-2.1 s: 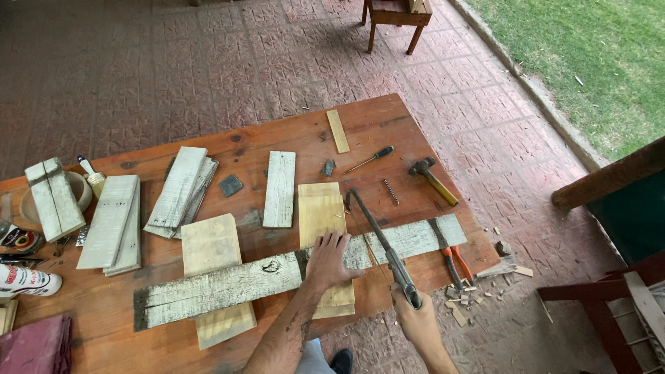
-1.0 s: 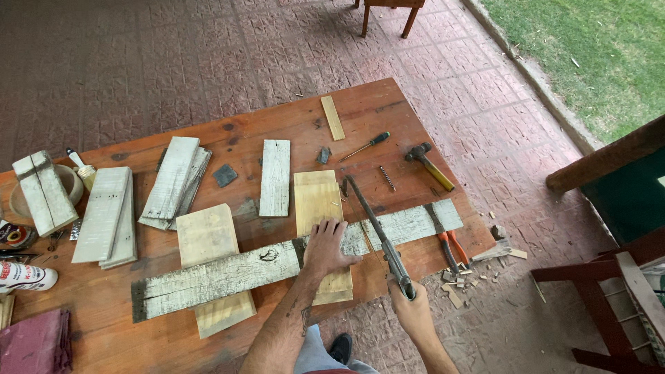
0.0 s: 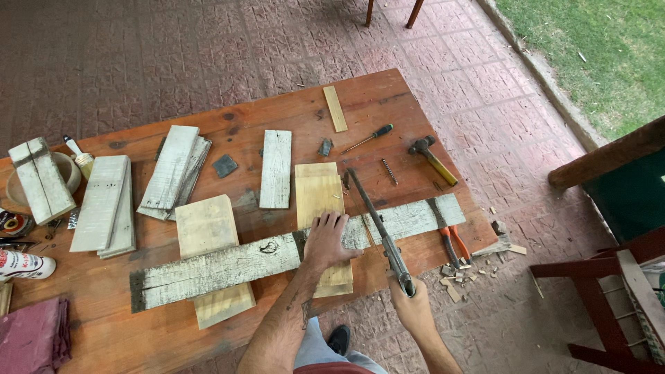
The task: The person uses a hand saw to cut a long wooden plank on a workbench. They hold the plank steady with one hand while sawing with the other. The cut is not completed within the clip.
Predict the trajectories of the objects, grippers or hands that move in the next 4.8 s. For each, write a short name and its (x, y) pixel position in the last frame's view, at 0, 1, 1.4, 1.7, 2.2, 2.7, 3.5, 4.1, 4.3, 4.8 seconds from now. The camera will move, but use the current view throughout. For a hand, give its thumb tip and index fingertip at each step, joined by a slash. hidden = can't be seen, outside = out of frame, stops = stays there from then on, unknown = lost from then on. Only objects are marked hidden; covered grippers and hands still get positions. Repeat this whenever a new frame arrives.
metal hacksaw: (383, 234) (387, 241) (396, 263) (374, 217) (380, 239) (397, 270) (372, 209) (376, 210) (387, 243) (379, 229)
right hand: (388, 275)/(407, 294) (392, 286)/(390, 304) (401, 310)/(406, 335) (379, 261)/(377, 275) (386, 283)/(392, 303) (404, 323)/(414, 343) (375, 253)/(377, 270) (382, 252)/(379, 269) (394, 291)/(394, 311) (385, 273)/(384, 292)

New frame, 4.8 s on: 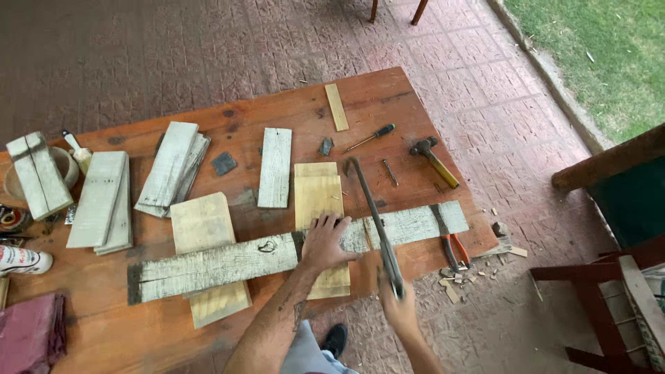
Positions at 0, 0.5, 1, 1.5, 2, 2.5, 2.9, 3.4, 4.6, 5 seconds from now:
metal hacksaw: (378, 229) (380, 221) (374, 205) (371, 204) (376, 212) (387, 254) (393, 256) (395, 248) (383, 232) (396, 267)
right hand: (383, 274)/(382, 292) (384, 269)/(382, 284) (377, 246)/(378, 265) (371, 246)/(380, 264) (377, 257)/(382, 275) (393, 299)/(395, 306) (394, 303)/(392, 313) (405, 299)/(409, 303) (387, 280)/(392, 292) (397, 316)/(406, 321)

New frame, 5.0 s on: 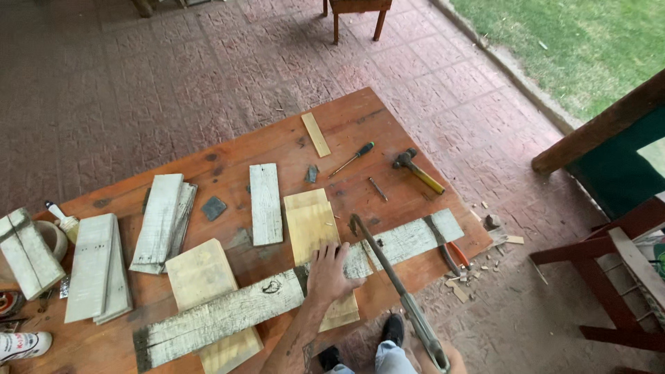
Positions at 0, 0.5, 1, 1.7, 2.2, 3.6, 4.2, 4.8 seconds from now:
metal hacksaw: (400, 291) (388, 273) (379, 265) (397, 283) (397, 291) (375, 247) (401, 287) (403, 283)
right hand: (411, 342)/(421, 344) (399, 322)/(410, 341) (393, 319)/(406, 334) (407, 340)/(414, 361) (409, 350)/(418, 363) (385, 296)/(396, 311) (410, 333)/(425, 357) (419, 330)/(434, 353)

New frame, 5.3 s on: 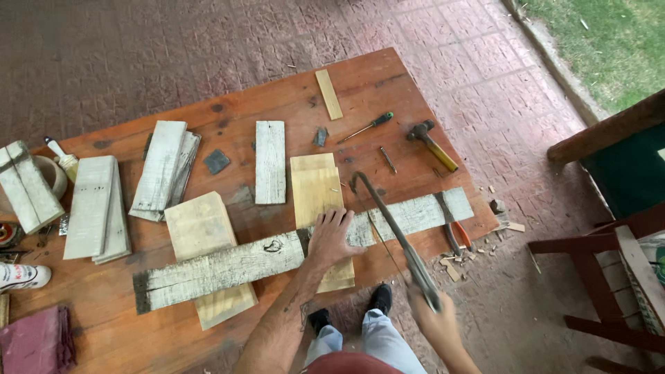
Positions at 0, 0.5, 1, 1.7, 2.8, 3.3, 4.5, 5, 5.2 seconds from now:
metal hacksaw: (400, 241) (389, 220) (389, 234) (401, 251) (381, 214) (388, 216) (402, 255) (404, 250) (381, 210)
right hand: (410, 286)/(420, 310) (396, 266)/(396, 282) (399, 286)/(406, 304) (406, 301)/(411, 319) (387, 268)/(396, 284) (397, 271)/(404, 291) (408, 308)/(417, 328) (410, 307)/(414, 321) (393, 263)/(400, 278)

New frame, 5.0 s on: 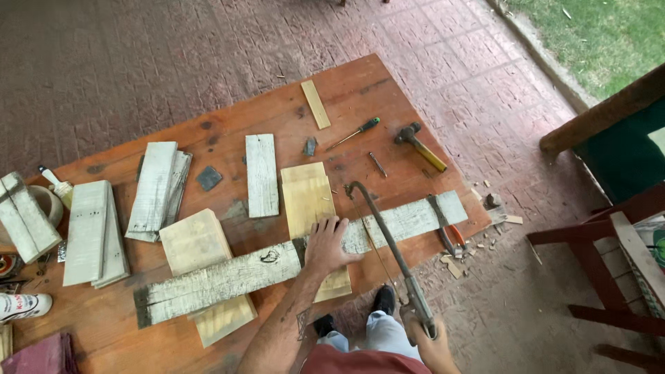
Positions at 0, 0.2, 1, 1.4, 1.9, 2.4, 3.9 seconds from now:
metal hacksaw: (397, 258) (371, 221) (397, 261) (393, 260) (398, 252) (392, 252) (372, 225)
right hand: (406, 314)/(411, 329) (387, 272)/(394, 286) (407, 313)/(414, 332) (402, 310)/(414, 330) (407, 303)/(416, 325) (405, 301)/(418, 323) (385, 288)/(393, 303)

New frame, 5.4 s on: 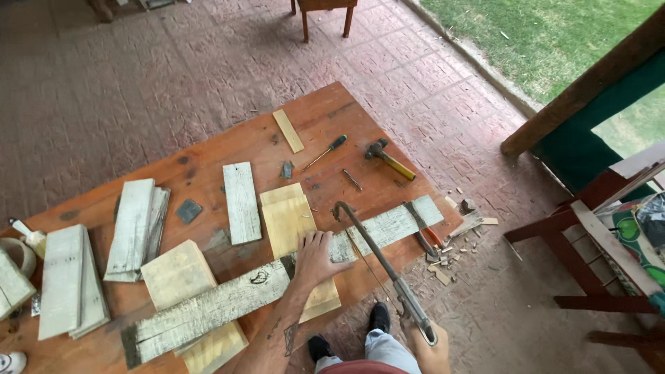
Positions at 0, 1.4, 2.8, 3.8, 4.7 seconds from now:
metal hacksaw: (389, 272) (455, 258) (374, 270) (376, 271) (365, 250)
left hand: (354, 265)/(331, 236) (333, 243)/(332, 230) (348, 267)/(325, 238) (343, 270)/(325, 239) (348, 273)/(327, 241)
right hand: (409, 324)/(415, 338) (459, 335)/(466, 360) (394, 327)/(400, 342) (396, 331)/(394, 340) (383, 304)/(378, 307)

